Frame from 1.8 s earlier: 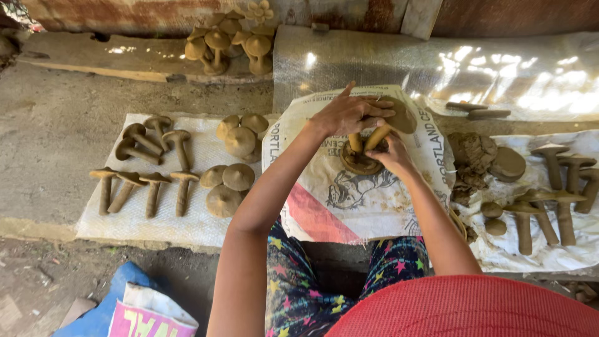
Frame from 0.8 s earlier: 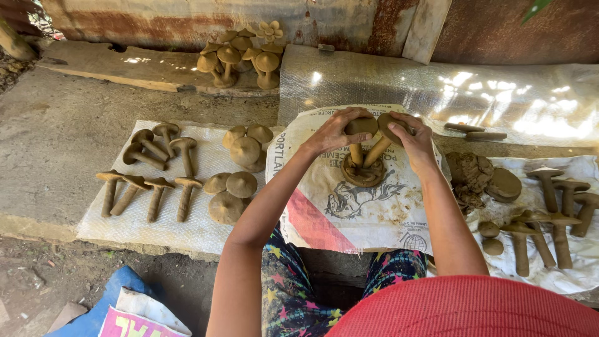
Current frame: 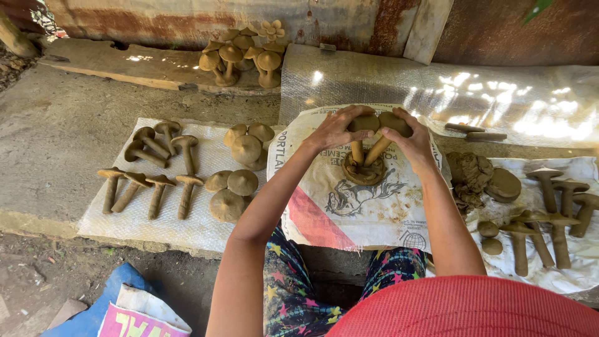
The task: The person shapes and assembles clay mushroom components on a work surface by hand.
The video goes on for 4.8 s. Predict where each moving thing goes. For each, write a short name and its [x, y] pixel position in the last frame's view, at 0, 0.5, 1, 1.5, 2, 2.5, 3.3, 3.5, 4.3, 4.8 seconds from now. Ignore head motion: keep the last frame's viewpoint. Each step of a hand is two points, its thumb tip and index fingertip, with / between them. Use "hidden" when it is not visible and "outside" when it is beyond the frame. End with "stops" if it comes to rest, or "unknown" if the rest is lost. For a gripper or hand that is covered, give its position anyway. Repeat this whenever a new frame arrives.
clay mushroom with a wide cap and long stem: [186, 150] [186, 150] [186, 150] [190, 150] [187, 146] [179, 133] [283, 176] [359, 249] [356, 236] [349, 219]
left hand: [375, 139]/[371, 112] [373, 137]/[363, 88] [153, 152]/[138, 141] [191, 151]/[189, 152] [197, 149]/[189, 151] [187, 137]/[180, 137] [284, 195]/[294, 186] [345, 263]/[355, 238] [353, 238]/[369, 222] [353, 231]/[367, 217]
right hand: [383, 132]/[394, 113] [424, 112]/[420, 106] [396, 112]/[397, 105] [398, 116]/[405, 111] [457, 168]/[466, 164] [454, 180]/[461, 174] [387, 217]/[389, 204] [358, 277]/[369, 225] [376, 288]/[381, 269] [364, 256]/[370, 237]

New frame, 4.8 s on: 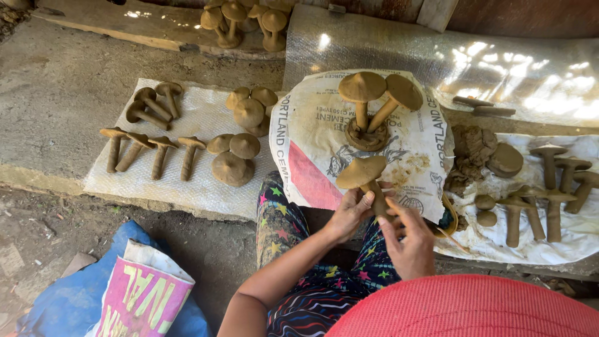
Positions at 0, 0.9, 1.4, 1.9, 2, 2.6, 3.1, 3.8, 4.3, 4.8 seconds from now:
clay mushroom with a wide cap and long stem: [368, 183] [403, 131] [413, 132] [394, 139] [392, 137] [404, 127] [401, 118] stops
left hand: [371, 194]/[385, 183] [339, 141]/[342, 120] [335, 144]/[339, 128] [377, 161]/[371, 127] [374, 152]/[375, 126] [371, 106]/[374, 96] [390, 84]/[398, 85] [389, 83]/[393, 85] [401, 90]/[401, 87] [399, 90]/[399, 85]
right hand: [382, 217]/[388, 200] [397, 145]/[396, 135] [401, 142]/[401, 131] [391, 147]/[395, 130] [391, 146]/[395, 128] [384, 133]/[388, 116] [380, 131]/[388, 118] [377, 128]/[385, 120] [370, 134]/[385, 123] [369, 132]/[378, 132]

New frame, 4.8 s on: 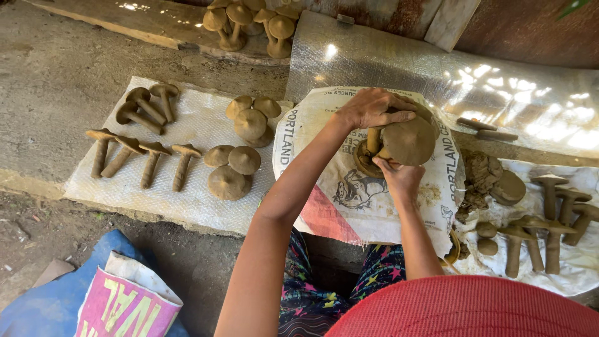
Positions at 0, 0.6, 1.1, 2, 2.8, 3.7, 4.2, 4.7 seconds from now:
clay mushroom with a wide cap and long stem: [407, 142] [406, 143] [398, 141] [391, 138] [394, 143] stops
left hand: [414, 118]/[412, 109] [412, 120]/[412, 110] [414, 124]/[417, 109] [415, 118]/[417, 114] [414, 123]/[415, 119] [416, 125]/[415, 121] [419, 122]/[419, 116] [414, 126]/[415, 122]
right hand: [376, 156]/[387, 156] [374, 154]/[401, 145] [440, 152]/[440, 147] [428, 122]/[430, 112] [374, 170]/[387, 154] [381, 169]/[392, 159] [371, 173]/[388, 159] [371, 179]/[386, 168]

